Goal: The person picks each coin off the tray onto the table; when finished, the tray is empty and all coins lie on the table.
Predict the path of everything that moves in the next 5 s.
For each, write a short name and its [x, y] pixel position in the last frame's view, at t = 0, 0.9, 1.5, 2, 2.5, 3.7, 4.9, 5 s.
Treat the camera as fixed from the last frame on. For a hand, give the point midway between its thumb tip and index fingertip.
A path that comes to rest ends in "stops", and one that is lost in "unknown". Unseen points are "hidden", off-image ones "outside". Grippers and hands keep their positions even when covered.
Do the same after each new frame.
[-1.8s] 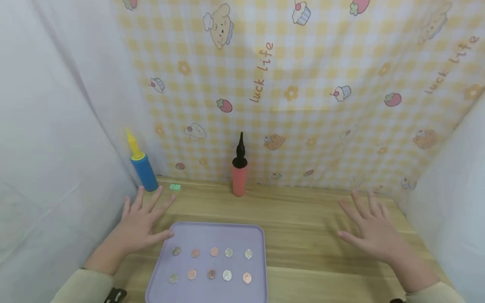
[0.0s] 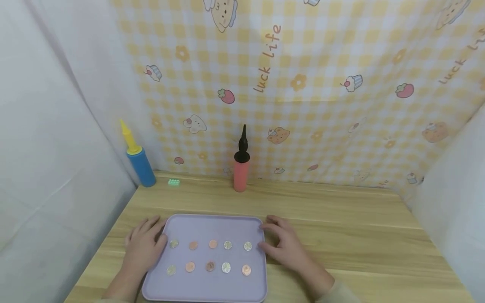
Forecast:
silver coin: [248, 246] [247, 245] [250, 247] [251, 247] [254, 236] [275, 229] stops
right hand: [257, 239] [243, 247] [248, 249] [246, 249] [249, 239] [271, 231] [265, 236] [260, 241]

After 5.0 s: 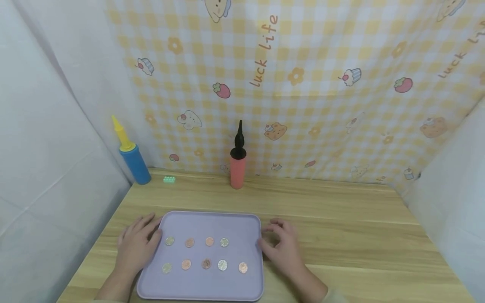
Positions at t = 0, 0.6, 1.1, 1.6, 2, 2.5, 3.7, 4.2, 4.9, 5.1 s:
copper coin: [243, 268] [243, 268] [242, 268] [243, 273] [240, 276] [238, 275] [242, 270] [255, 273] [275, 267] [275, 268]
right hand: [258, 238] [240, 269] [238, 274] [239, 278] [238, 280] [233, 282] [236, 272] [248, 277] [270, 271] [269, 272]

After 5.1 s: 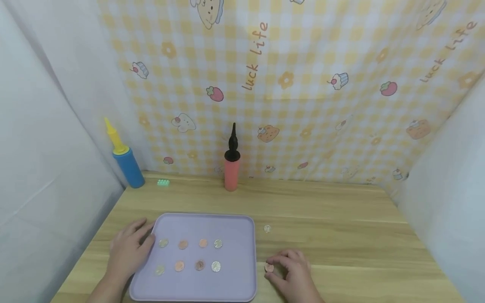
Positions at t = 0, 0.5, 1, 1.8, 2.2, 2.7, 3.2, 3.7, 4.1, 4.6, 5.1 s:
right hand: [263, 273] [263, 273] [263, 270] [249, 266] [227, 269] [214, 271] [210, 273] [217, 273] [218, 275] [218, 276] [216, 272]

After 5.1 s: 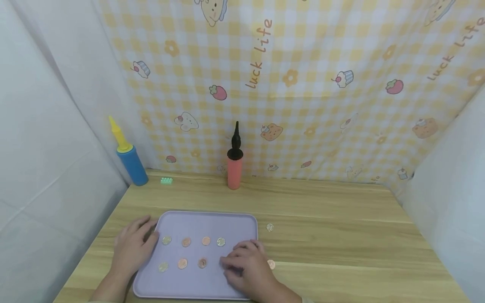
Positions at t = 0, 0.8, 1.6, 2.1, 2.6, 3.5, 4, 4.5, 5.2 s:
silver coin: [224, 265] [226, 265] [267, 236] [296, 227] [300, 226] [299, 226] hidden hidden [300, 227]
right hand: [219, 271] [219, 269] [261, 240] [289, 231] [294, 229] [295, 230] [294, 224] [262, 231] [229, 239]

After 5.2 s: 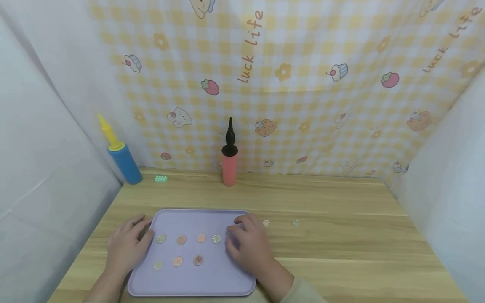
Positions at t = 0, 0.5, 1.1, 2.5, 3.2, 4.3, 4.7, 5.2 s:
silver coin: [217, 238] [217, 238] [218, 240] [219, 238] [221, 234] [230, 242] [246, 244] [274, 246]
right hand: [224, 236] [212, 238] [214, 241] [214, 240] [215, 234] [224, 246] [240, 247] [267, 250]

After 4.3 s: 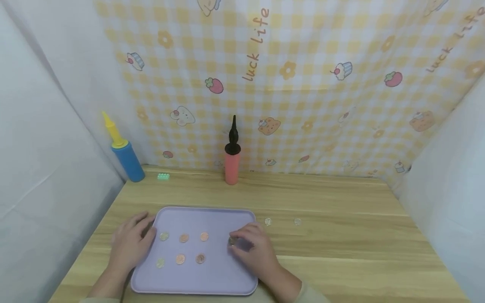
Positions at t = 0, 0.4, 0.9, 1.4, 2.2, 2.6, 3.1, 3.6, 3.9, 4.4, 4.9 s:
silver coin: [233, 240] [249, 242] [276, 244] [299, 253] [303, 255] stops
right hand: [227, 244] [243, 245] [270, 248] [293, 258] [298, 260] [299, 261] [303, 258] [302, 257] [299, 254] [296, 253] [292, 254]

